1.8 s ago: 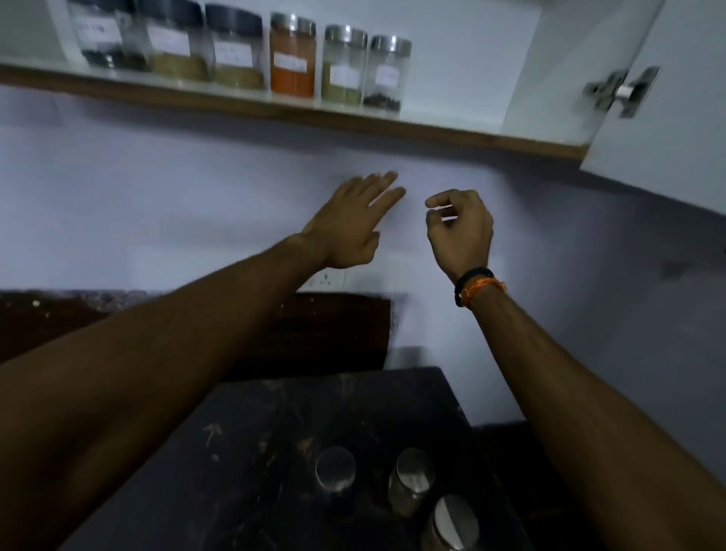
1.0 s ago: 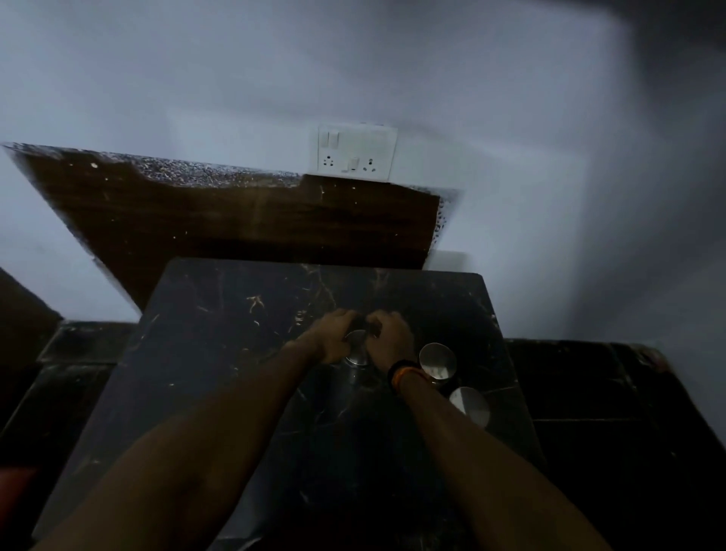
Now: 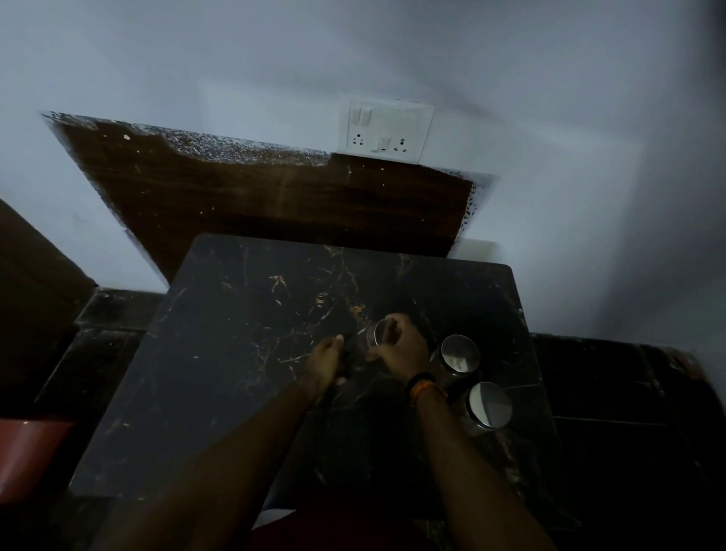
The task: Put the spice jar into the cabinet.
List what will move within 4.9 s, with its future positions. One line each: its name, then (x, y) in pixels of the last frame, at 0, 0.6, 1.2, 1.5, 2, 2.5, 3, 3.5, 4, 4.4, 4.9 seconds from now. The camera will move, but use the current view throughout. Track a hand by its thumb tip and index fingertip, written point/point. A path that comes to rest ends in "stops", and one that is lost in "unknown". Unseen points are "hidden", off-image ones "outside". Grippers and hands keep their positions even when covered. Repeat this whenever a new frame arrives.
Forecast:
steel-lidded black pepper jar: (377, 339) (387, 320) (418, 298) (437, 291) (479, 223) (614, 53) outside outside outside outside outside
left hand: (339, 338)/(350, 345) (361, 322)/(373, 322) (407, 335)/(397, 300) (420, 323)/(410, 290) (461, 254)/(446, 224) (560, 116)/(541, 79) outside outside outside outside outside
right hand: (367, 353)/(383, 319) (408, 331)/(409, 284) (435, 283)/(435, 260) (449, 262)/(443, 248) (498, 189)/(488, 177) outside outside outside outside outside outside

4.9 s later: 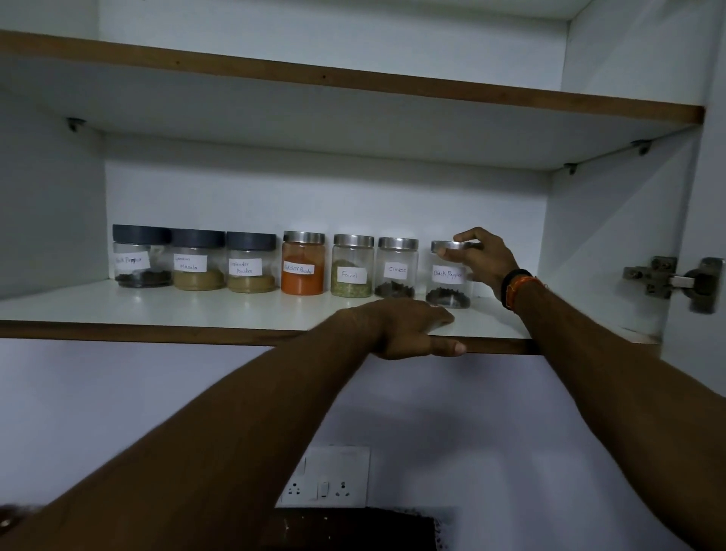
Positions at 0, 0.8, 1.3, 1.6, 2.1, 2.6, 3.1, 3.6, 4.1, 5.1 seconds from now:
left hand: (460, 341)/(450, 311) (459, 341)/(449, 312) (460, 340)/(450, 313) (462, 340)/(458, 314) (460, 375)/(471, 323) outside outside outside outside outside
right hand: (439, 251)/(454, 242) (431, 249)/(442, 240) (452, 245)/(464, 237) (489, 272)/(483, 271) (547, 367)/(533, 358) outside outside outside outside outside

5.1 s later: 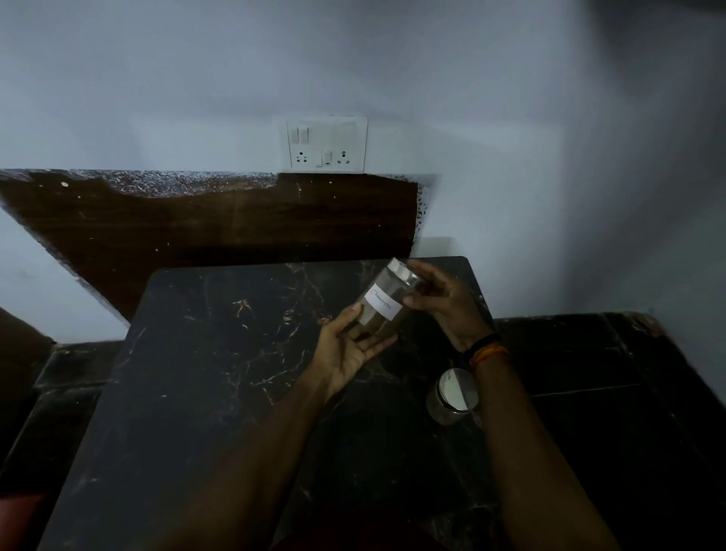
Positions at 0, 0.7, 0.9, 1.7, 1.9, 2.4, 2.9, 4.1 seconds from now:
steel-lidded cinnamon jar: (386, 298) (415, 262) (424, 233) outside outside outside outside outside
left hand: (363, 310)/(371, 305) (405, 287)/(405, 267) (408, 259)/(408, 239) outside outside outside outside outside
right hand: (406, 302)/(408, 266) (431, 227)/(425, 217) (441, 197)/(433, 185) outside outside outside outside outside

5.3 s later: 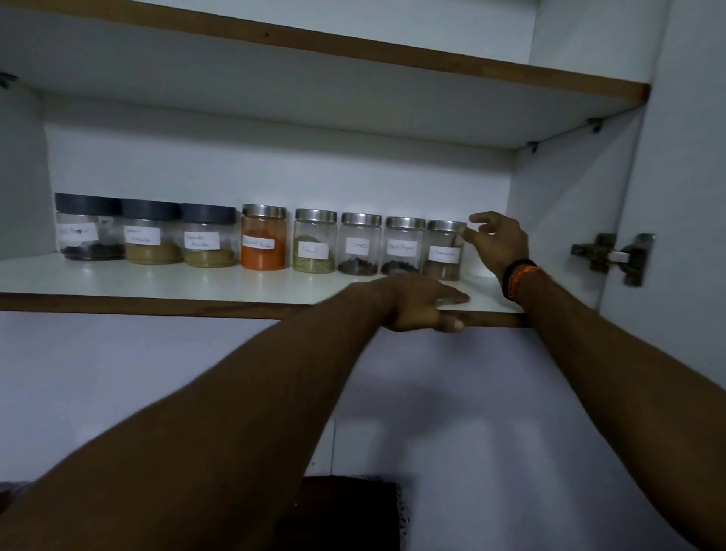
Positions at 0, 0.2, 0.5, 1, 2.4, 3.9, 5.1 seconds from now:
left hand: (461, 319)/(463, 290) (464, 320)/(466, 294) (462, 324)/(472, 296) (452, 436)/(479, 380) outside outside outside
right hand: (462, 228)/(470, 221) (481, 243)/(481, 236) (496, 289)/(491, 279) (523, 429)/(511, 419) outside outside outside

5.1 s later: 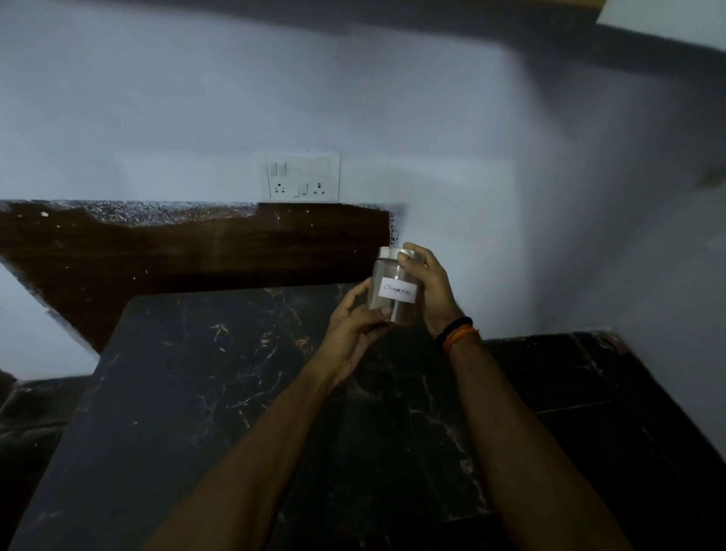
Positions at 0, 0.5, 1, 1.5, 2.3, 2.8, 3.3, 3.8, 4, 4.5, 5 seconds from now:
steel-lidded cinnamon jar: (396, 285) (436, 138) outside outside outside outside outside outside outside outside outside
left hand: (389, 311)/(379, 282) (415, 194)/(405, 161) (451, 79)/(444, 36) outside outside outside outside outside outside outside outside
right hand: (400, 257)/(401, 249) (438, 129)/(434, 123) outside outside outside outside outside outside outside outside outside

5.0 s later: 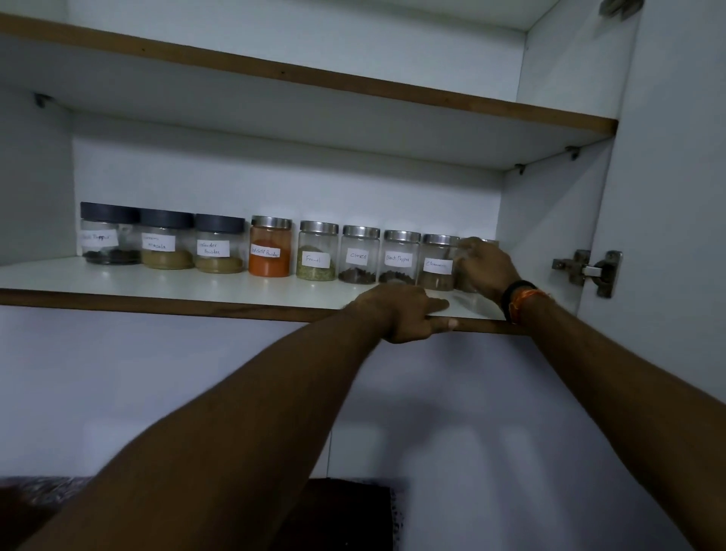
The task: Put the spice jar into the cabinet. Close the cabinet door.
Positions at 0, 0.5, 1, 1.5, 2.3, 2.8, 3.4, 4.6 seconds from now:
left hand: (452, 320)/(444, 301) (374, 360)/(392, 304) (121, 358)/(168, 290) outside unknown
right hand: (462, 255)/(456, 253) (403, 270)/(395, 256) (179, 253)/(163, 230) outside unknown

